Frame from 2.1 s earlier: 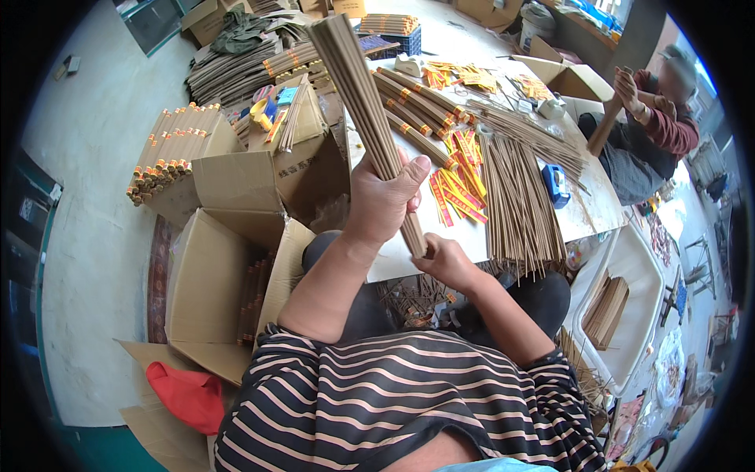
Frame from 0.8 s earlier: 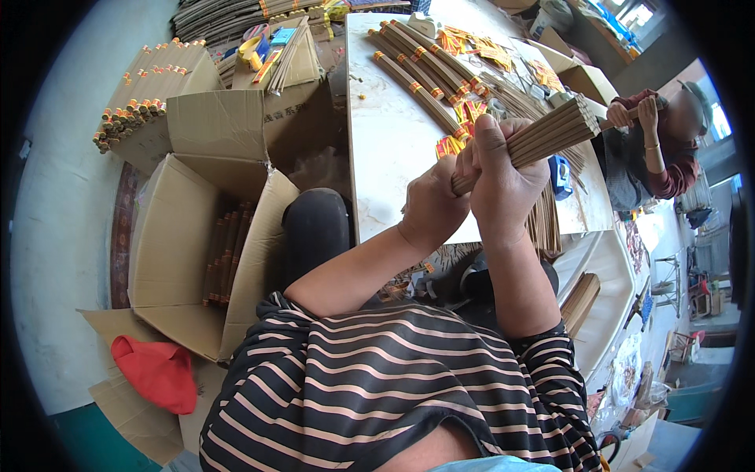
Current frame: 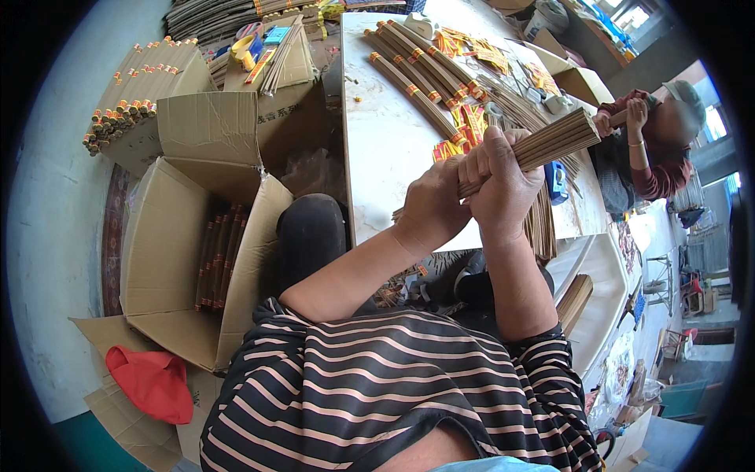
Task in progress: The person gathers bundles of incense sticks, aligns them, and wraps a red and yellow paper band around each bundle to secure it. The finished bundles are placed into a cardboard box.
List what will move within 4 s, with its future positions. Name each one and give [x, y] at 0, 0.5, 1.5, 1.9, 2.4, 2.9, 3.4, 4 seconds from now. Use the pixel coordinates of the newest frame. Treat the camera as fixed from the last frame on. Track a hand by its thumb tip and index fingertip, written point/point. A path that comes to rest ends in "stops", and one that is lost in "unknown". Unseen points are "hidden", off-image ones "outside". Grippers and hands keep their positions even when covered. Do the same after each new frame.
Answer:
bundle of brown incense sticks: [495, 165] [520, 195] [440, 161] [426, 177] [394, 136] stops
left hand: [473, 184]/[466, 168] [482, 257]/[481, 241] [398, 191]/[402, 168] [445, 211]/[438, 209] [416, 140]/[411, 141] [415, 142]/[411, 142] [415, 144]/[410, 143] [420, 147]/[414, 146]
right hand: [490, 131]/[499, 152] [503, 179]/[514, 190] [445, 155]/[441, 143] [582, 73]/[564, 72] [482, 181]/[490, 184] [474, 168]/[481, 174] [468, 162]/[476, 167] [495, 138]/[493, 141]

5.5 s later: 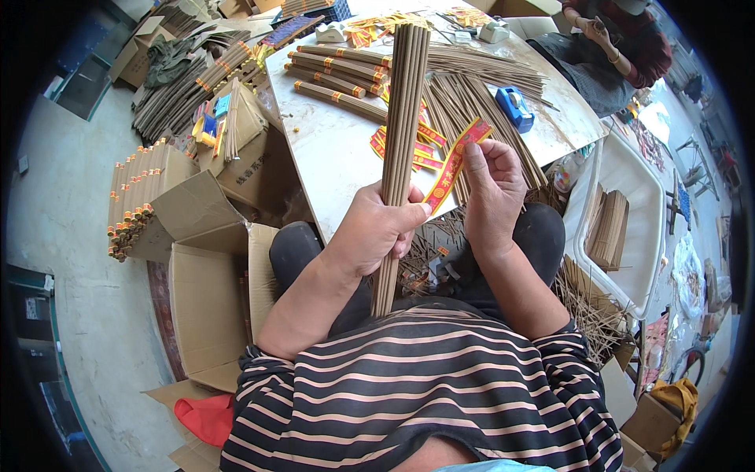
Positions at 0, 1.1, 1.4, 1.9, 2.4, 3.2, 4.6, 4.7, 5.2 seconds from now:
bundle of brown incense sticks: [398, 171] [402, 227] [407, 231] [419, 234] [422, 234] [420, 232] stops
red and yellow paper band: [453, 168] [399, 231] [405, 235] [412, 242] [419, 244] [418, 242] stops
left hand: [426, 209]/[422, 199] [421, 256]/[419, 244] [421, 255]/[417, 243] [419, 258]/[424, 251] [407, 236]/[428, 261] [405, 235]/[426, 259] [405, 233]/[425, 254] [406, 233]/[424, 255] [406, 236]/[414, 240]
right hand: [472, 148]/[474, 146] [406, 232]/[419, 235] [403, 240]/[419, 247] [409, 242]/[429, 252] [412, 248]/[429, 257] [413, 248]/[425, 253] stops

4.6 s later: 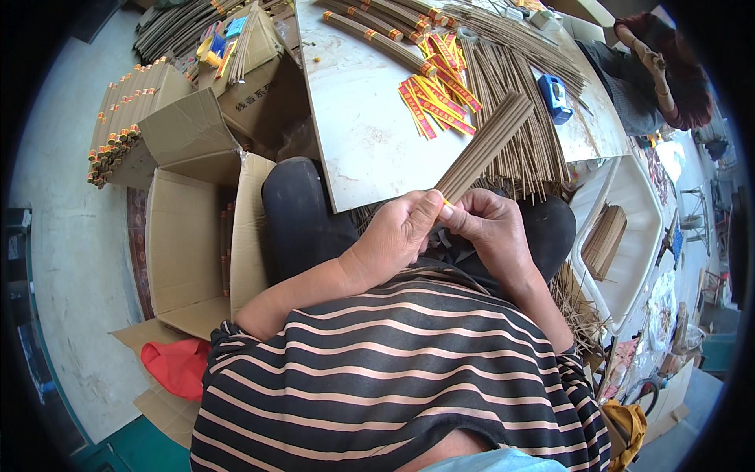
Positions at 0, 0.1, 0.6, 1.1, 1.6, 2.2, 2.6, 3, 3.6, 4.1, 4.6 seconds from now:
bundle of brown incense sticks: [446, 195] [446, 195] [444, 193] [444, 192] [457, 199] [451, 199] [453, 200] [445, 193] [430, 181] [446, 196] [458, 207]
red and yellow paper band: [445, 204] [445, 204] [442, 200] [441, 200] [444, 217] [446, 215] [449, 219] [444, 204] [430, 189] [439, 212] [448, 223]
left hand: [439, 195]/[446, 220] [440, 195]/[446, 222] [434, 198]/[433, 203] [431, 198]/[422, 177] [438, 203]/[418, 176] [433, 194]/[419, 183] [433, 194]/[425, 187] [433, 195]/[418, 182] [427, 188]/[390, 162] [430, 196]/[416, 180] [439, 204]/[451, 242]
right hand: [442, 210]/[446, 217] [443, 210]/[445, 218] [441, 211]/[443, 219] [441, 210]/[429, 207] [448, 223]/[435, 202] [438, 228]/[444, 203] [442, 226]/[460, 225] [438, 217]/[460, 216] [433, 200]/[430, 197] [448, 214]/[432, 196] [453, 233]/[440, 205]

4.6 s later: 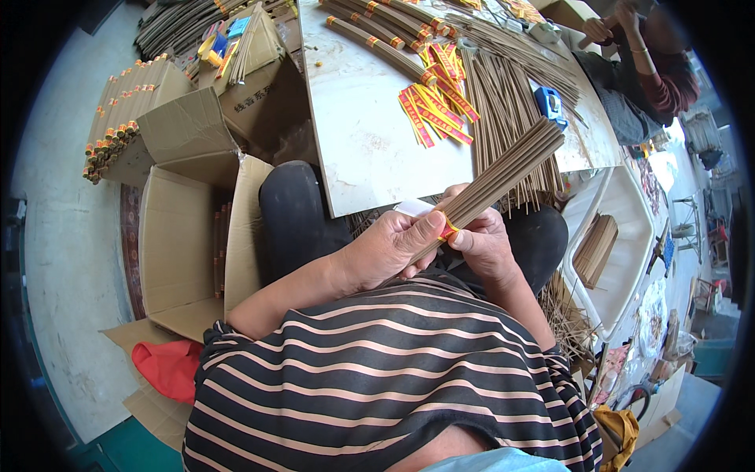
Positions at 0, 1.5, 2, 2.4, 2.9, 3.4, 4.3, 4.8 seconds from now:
bundle of brown incense sticks: [457, 215] [451, 195] [441, 190] [441, 192] [442, 193] [440, 191] [413, 136] [413, 139]
red and yellow paper band: [446, 230] [445, 208] [437, 195] [435, 200] [433, 201] [427, 202] [405, 156] [406, 156]
left hand: [439, 211]/[448, 248] [428, 217]/[434, 179] [422, 212]/[426, 173] [428, 220]/[432, 182] [432, 203]/[443, 210] [430, 202]/[431, 213] [407, 149]/[410, 164] [406, 150]/[410, 166]
right hand: [451, 240]/[438, 213] [452, 187]/[454, 199] [436, 200]/[443, 193] [438, 203]/[439, 183] [442, 208]/[439, 184] [440, 205]/[433, 187] [547, 115]/[551, 119] [559, 121]/[561, 123]

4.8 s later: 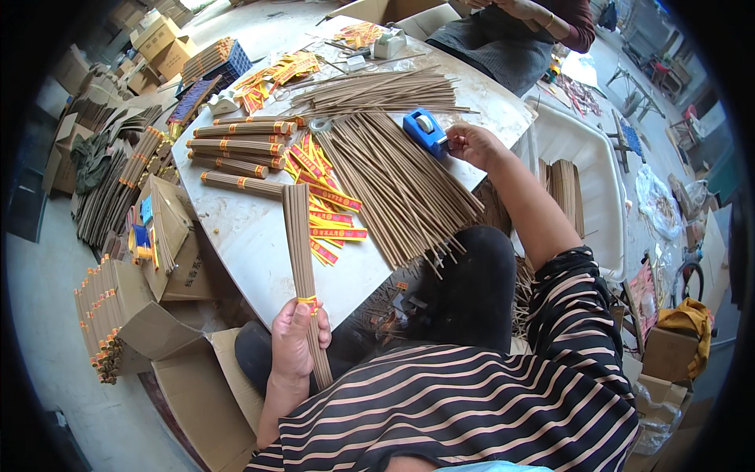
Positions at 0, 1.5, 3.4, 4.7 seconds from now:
bundle of brown incense sticks: [304, 286] [294, 301] [319, 311] [301, 311]
red and yellow paper band: [308, 304] [296, 311] [320, 318] [308, 329]
left hand: [302, 304]/[318, 305] [303, 311]/[311, 309] [338, 327]/[334, 317] [278, 329]/[314, 305]
right hand: [445, 132]/[448, 133] [412, 215]/[413, 218] [322, 327]/[330, 311] [316, 326]/[315, 309]

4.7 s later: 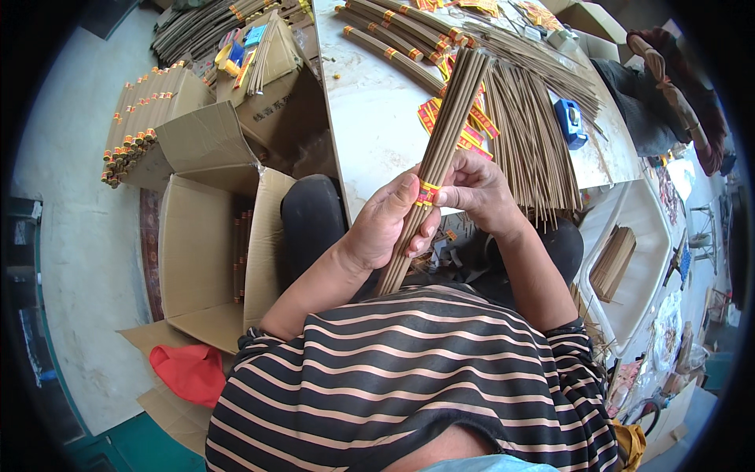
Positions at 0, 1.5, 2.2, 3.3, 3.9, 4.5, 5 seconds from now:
bundle of brown incense sticks: [433, 173] [434, 174] [432, 172] [404, 155] [399, 130] [423, 173] [429, 112]
red and yellow paper band: [427, 195] [427, 196] [422, 202] [401, 183] [419, 161] [438, 208] hidden
left hand: [406, 173]/[447, 176] [406, 165]/[449, 185] [402, 163]/[445, 161] [371, 147]/[427, 139] [429, 101]/[412, 101] [441, 41]/[414, 67] [554, 76]/[483, 65]
right hand: [435, 197]/[441, 182] [439, 194]/[425, 187] [439, 199]/[423, 194] [422, 176]/[412, 175] [434, 171]/[430, 161] [391, 195]/[411, 190] [382, 183]/[394, 146]

